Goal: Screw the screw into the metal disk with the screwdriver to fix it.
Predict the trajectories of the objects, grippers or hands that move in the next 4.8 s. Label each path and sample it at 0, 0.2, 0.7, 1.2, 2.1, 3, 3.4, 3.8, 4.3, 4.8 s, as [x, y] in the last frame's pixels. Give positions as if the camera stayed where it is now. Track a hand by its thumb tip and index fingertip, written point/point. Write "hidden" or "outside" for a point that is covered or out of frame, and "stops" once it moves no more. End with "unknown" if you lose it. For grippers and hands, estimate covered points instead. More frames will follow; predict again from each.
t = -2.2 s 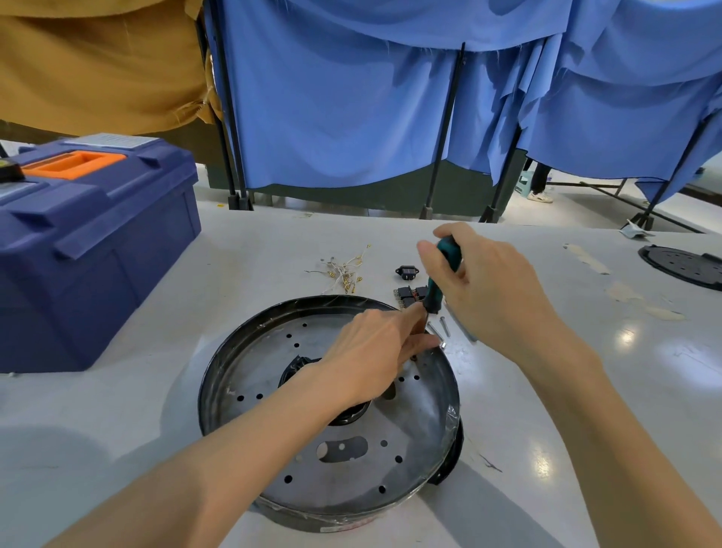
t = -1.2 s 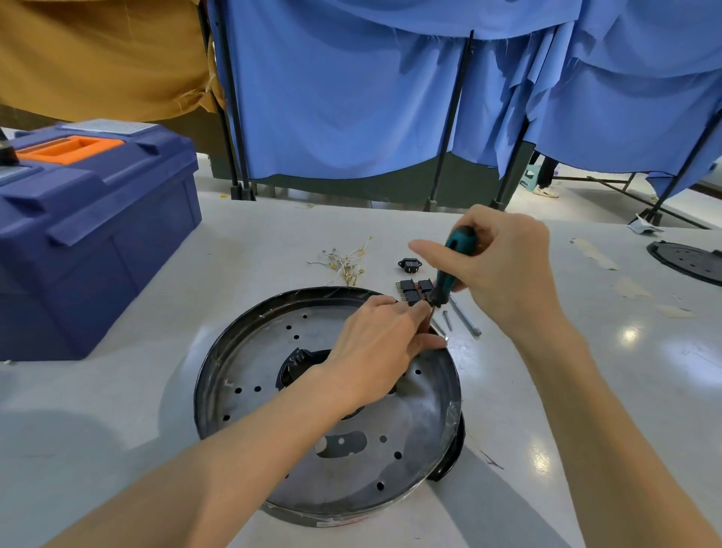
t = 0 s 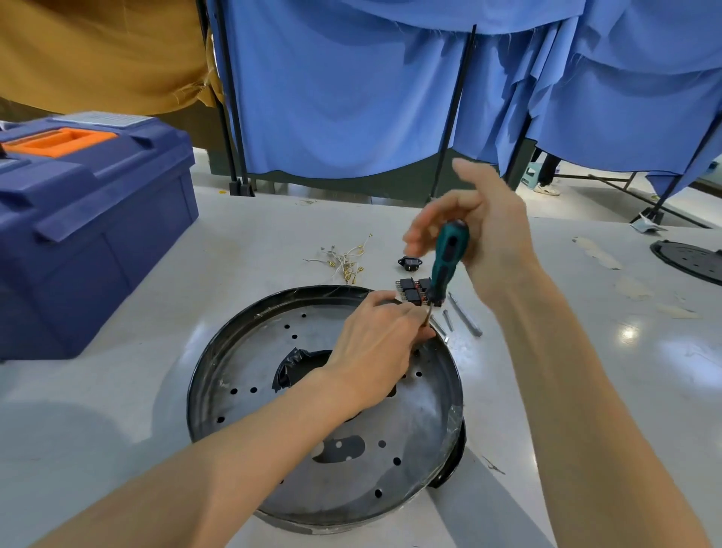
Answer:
teal-handled screwdriver: [439, 282] [428, 288] [457, 304] [445, 296] [456, 307] [447, 288] [443, 291] [436, 304] [445, 293] [440, 293]
right hand: [445, 169]/[420, 225] [402, 187]/[437, 243] [516, 215]/[490, 260] [442, 205]/[467, 254] [508, 221]/[476, 267] [425, 188]/[443, 255] [469, 187]/[442, 242] [484, 185]/[442, 253] [469, 197]/[470, 244] [433, 186]/[462, 250]

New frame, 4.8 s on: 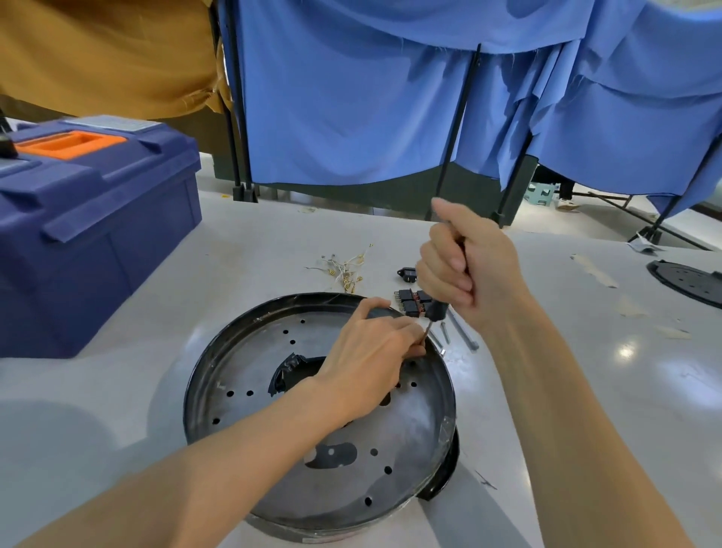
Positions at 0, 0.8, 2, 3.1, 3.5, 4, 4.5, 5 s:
left hand: [417, 334]/[410, 346] [427, 335]/[410, 349] [426, 331]/[414, 346] [428, 330]/[418, 342] [431, 333]/[413, 345] [428, 331]/[412, 346] [432, 333]/[418, 345] [428, 329]/[414, 342]
right hand: [433, 201]/[460, 264] [466, 208]/[447, 266] [456, 179]/[419, 245] [446, 191]/[441, 261] [469, 211]/[450, 258] [470, 211]/[436, 266] [471, 214]/[446, 273] [449, 210]/[431, 260]

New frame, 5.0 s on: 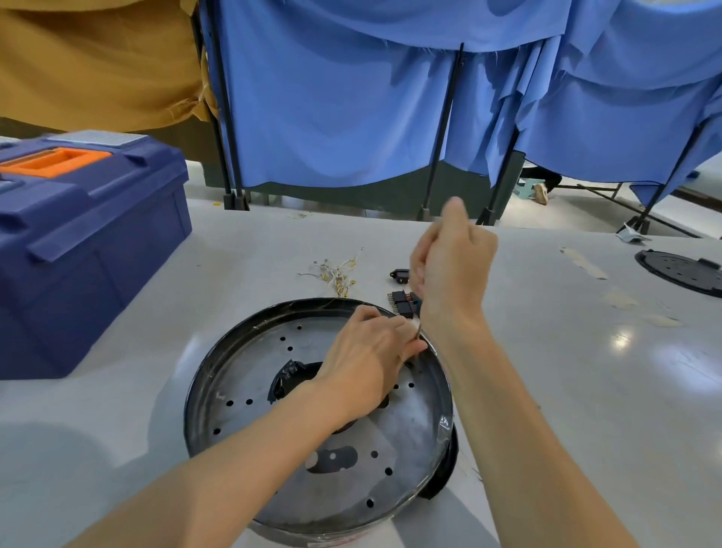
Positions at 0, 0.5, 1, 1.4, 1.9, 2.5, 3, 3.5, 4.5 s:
left hand: [420, 330]/[408, 344] [425, 332]/[403, 350] [422, 332]/[404, 348] [413, 332]/[410, 346] [406, 336]/[411, 347] [412, 337]/[409, 349] [410, 337]/[408, 350] [411, 334]/[412, 347] [417, 336]/[413, 351]
right hand: [435, 212]/[419, 264] [457, 217]/[439, 257] [448, 192]/[434, 260] [407, 193]/[440, 263] [410, 189]/[422, 261] [408, 187]/[428, 255] [406, 204]/[431, 269] [418, 198]/[424, 265] [422, 189]/[413, 259]

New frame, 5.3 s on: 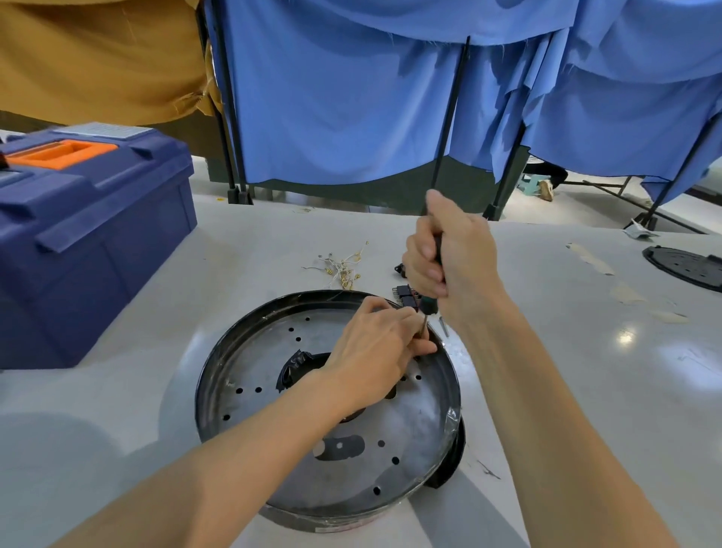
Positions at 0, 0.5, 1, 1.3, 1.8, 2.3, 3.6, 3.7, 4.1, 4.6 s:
teal-handled screwdriver: [429, 302] [424, 304] [439, 293] [433, 300] [427, 300] [433, 300] [432, 301] [426, 304] [431, 306] [454, 286]
left hand: [431, 330]/[416, 340] [421, 333]/[417, 344] [420, 326]/[419, 340] [433, 324]/[415, 338] [421, 328]/[412, 341] [420, 328]/[417, 341] [420, 326]/[420, 337] [417, 325]/[419, 339] [438, 333]/[425, 325] [455, 304]/[451, 305]
right hand: [424, 204]/[435, 257] [400, 202]/[437, 264] [434, 186]/[430, 243] [469, 200]/[447, 257] [421, 192]/[440, 257] [416, 194]/[448, 260] [416, 193]/[449, 258] [405, 202]/[446, 263] [465, 203]/[435, 256] [433, 177]/[454, 247]

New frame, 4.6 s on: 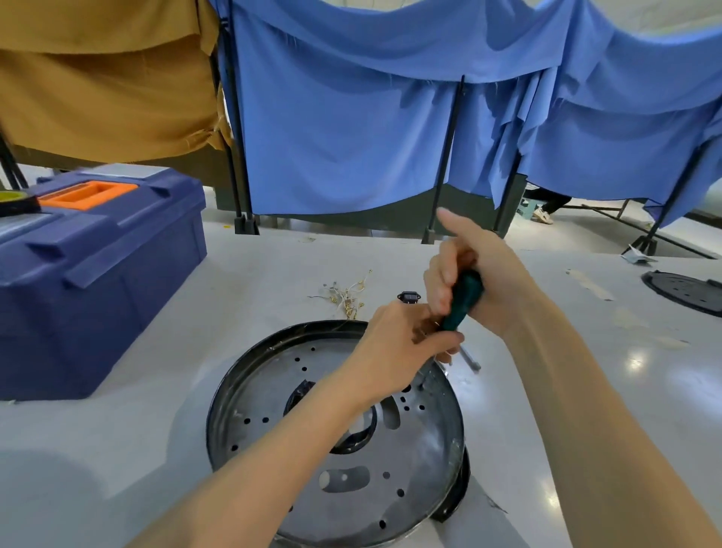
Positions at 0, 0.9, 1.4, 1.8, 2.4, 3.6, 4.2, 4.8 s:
teal-handled screwdriver: [453, 319] [428, 329] [431, 321] [436, 327] [430, 327] [422, 329] [425, 322] [435, 320]
left hand: [456, 334]/[452, 335] [428, 339]/[441, 338] [429, 337]/[447, 339] [438, 335]/[455, 329] [435, 334]/[457, 330] [420, 326]/[442, 327] [423, 327]/[445, 337] [429, 332]/[451, 339]
right hand: [431, 217]/[452, 281] [403, 237]/[443, 292] [427, 216]/[422, 282] [475, 227]/[439, 290] [460, 224]/[433, 288] [400, 231]/[423, 287] [403, 223]/[441, 279] [417, 219]/[440, 280]

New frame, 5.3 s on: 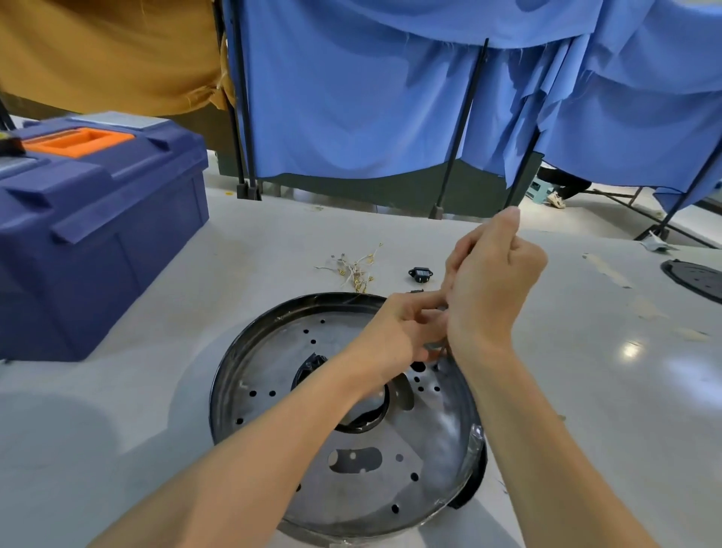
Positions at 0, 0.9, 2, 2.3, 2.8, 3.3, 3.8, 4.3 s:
teal-handled screwdriver: [449, 311] [461, 301] [470, 301] [462, 304] [456, 306] [466, 301] [515, 308] [565, 316]
left hand: [449, 320]/[477, 316] [455, 310]/[475, 324] [455, 315]/[475, 321] [464, 315]/[477, 317] [451, 311]/[475, 320] [453, 311]/[474, 319] [450, 318]/[466, 318] [407, 333]/[412, 322]
right hand: [494, 214]/[446, 272] [453, 180]/[473, 255] [430, 191]/[469, 262] [469, 186]/[475, 252] [435, 209]/[464, 273] [465, 195]/[460, 261] [520, 203]/[464, 275] [504, 202]/[512, 256]

